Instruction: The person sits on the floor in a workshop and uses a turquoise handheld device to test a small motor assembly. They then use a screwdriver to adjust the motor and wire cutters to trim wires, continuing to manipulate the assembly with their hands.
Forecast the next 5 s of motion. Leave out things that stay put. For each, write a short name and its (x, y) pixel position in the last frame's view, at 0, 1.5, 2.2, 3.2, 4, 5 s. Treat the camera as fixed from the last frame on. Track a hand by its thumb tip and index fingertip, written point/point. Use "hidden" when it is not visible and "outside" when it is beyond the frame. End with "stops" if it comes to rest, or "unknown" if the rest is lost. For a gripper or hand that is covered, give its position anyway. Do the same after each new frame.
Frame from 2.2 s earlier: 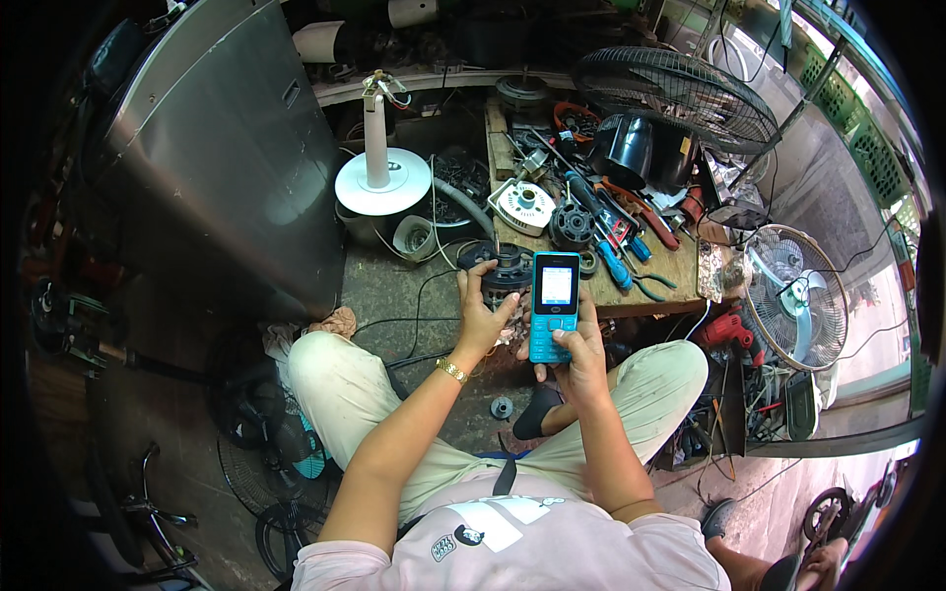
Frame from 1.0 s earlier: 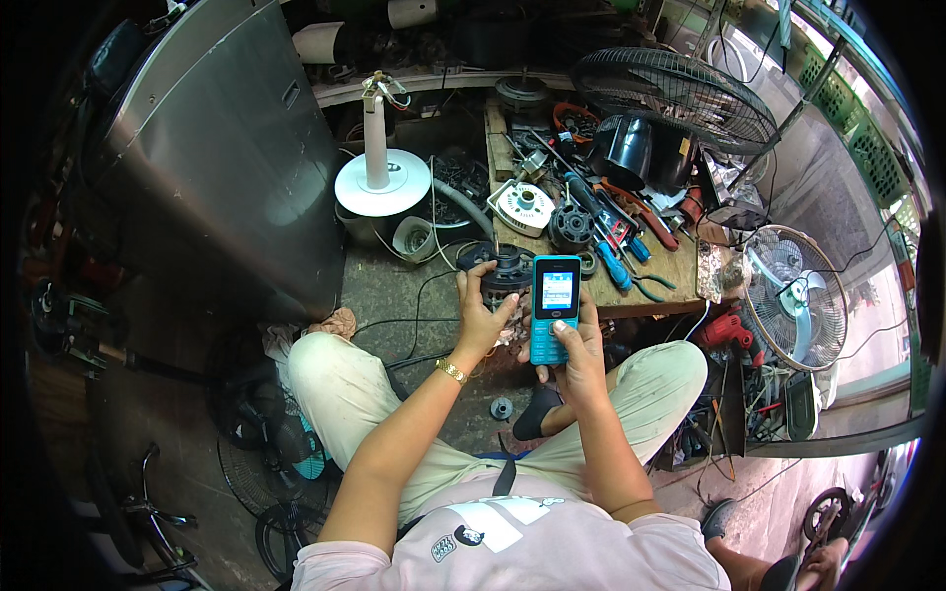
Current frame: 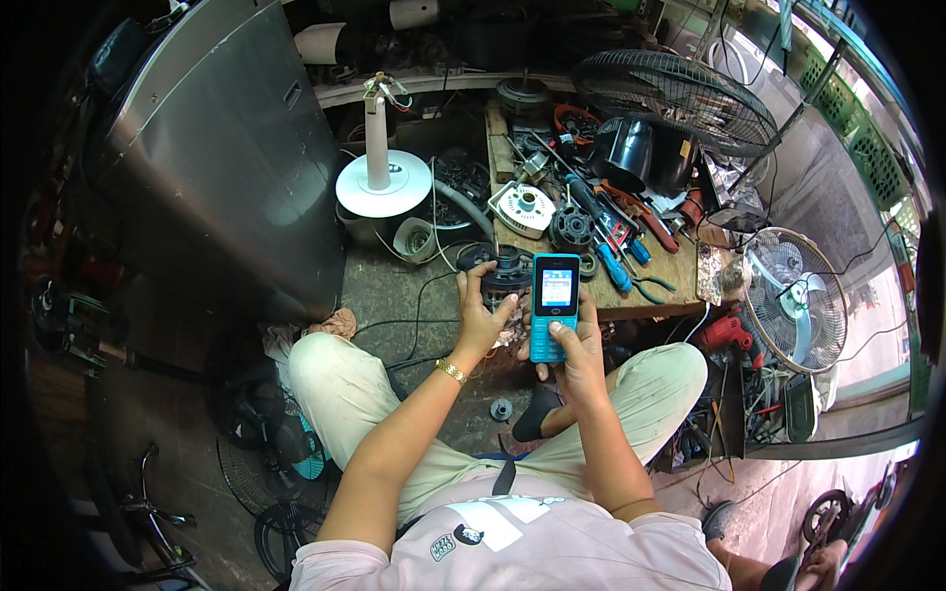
turquoise keypad phone: (554, 307) (587, 196) stops
small metal fan motor with wires: (506, 297) (508, 277) hidden (509, 279) stops
left hand: (513, 298)/(494, 265) (520, 287)/(502, 244) unknown
right hand: (554, 321)/(564, 287) (594, 219)/(588, 181) (596, 218)/(587, 184) (591, 223)/(589, 186) (590, 228)/(589, 189) (586, 235)/(591, 186)

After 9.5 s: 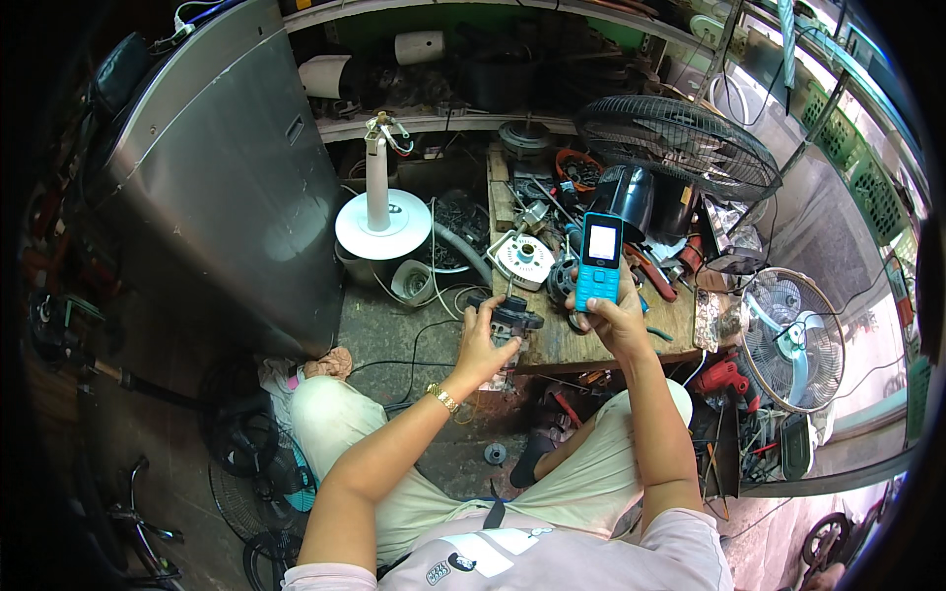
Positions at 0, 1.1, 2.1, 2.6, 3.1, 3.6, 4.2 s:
right hand: (588, 301)/(602, 247) (595, 298)/(604, 251) (594, 298)/(611, 248) (606, 296)/(605, 247) (605, 293)/(606, 251) (603, 293)/(607, 252) (611, 303)/(604, 250)

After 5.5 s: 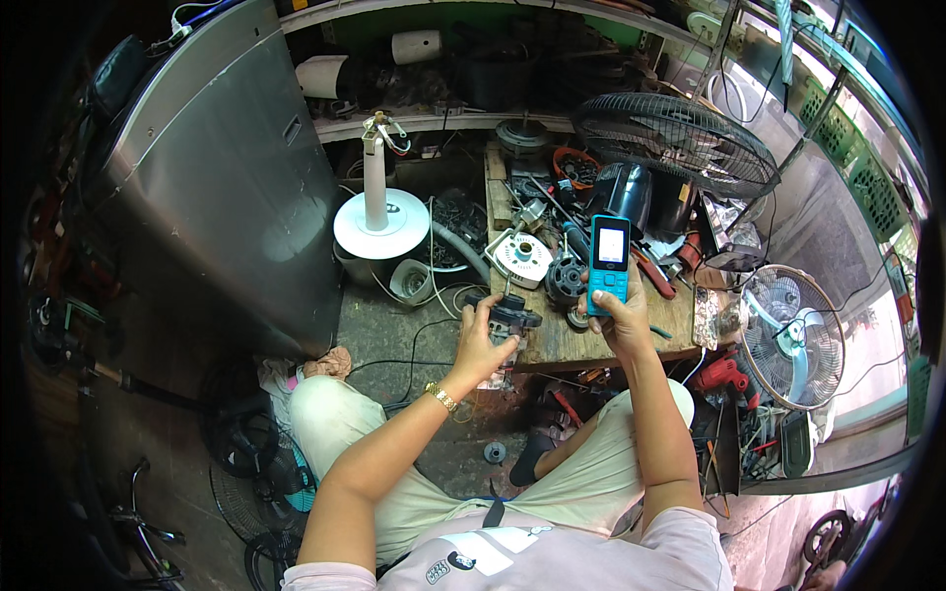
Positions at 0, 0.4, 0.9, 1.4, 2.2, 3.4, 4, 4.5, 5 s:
right hand: (595, 293)/(610, 250) (596, 292)/(610, 248) (605, 292)/(603, 247) (615, 277)/(608, 247) (594, 307)/(602, 249) (611, 289)/(604, 249) (606, 294)/(603, 248) (606, 303)/(605, 250) (608, 282)/(612, 251)

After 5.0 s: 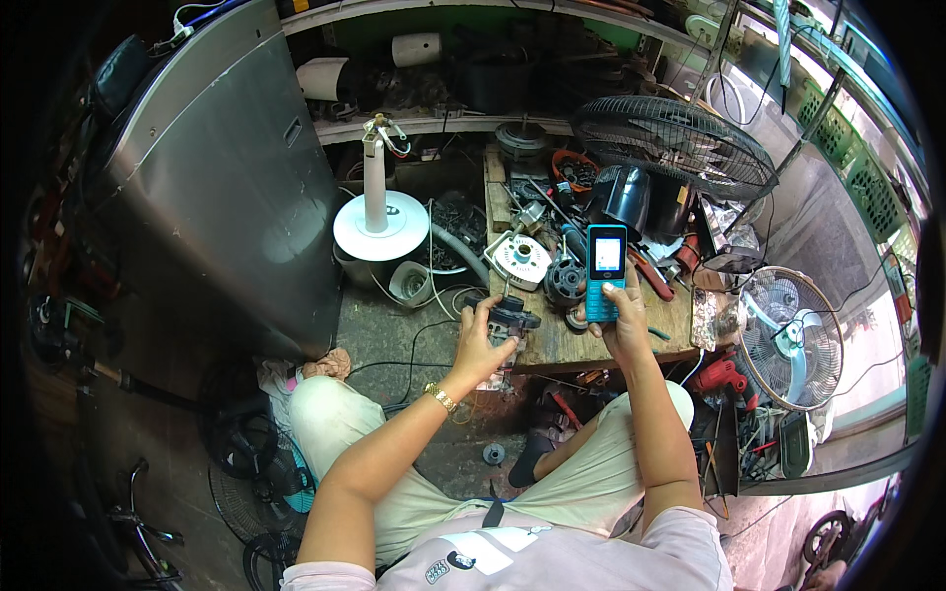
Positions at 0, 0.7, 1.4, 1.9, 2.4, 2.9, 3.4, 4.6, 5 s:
turquoise keypad phone: (606, 273) (612, 271) (675, 305) (681, 329) stops
black plastic motor cover: hidden (513, 314) (502, 315) (498, 312) (525, 297) (509, 289) (667, 215) (698, 233) (698, 233)
right hand: (607, 284)/(611, 253) (616, 281)/(617, 253) (679, 306)/(694, 305) (503, 302)/(518, 279) (547, 292)/(546, 275) (505, 280)/(521, 265) (663, 223)/(683, 215) (504, 385)/(554, 337) (506, 383)/(560, 338)

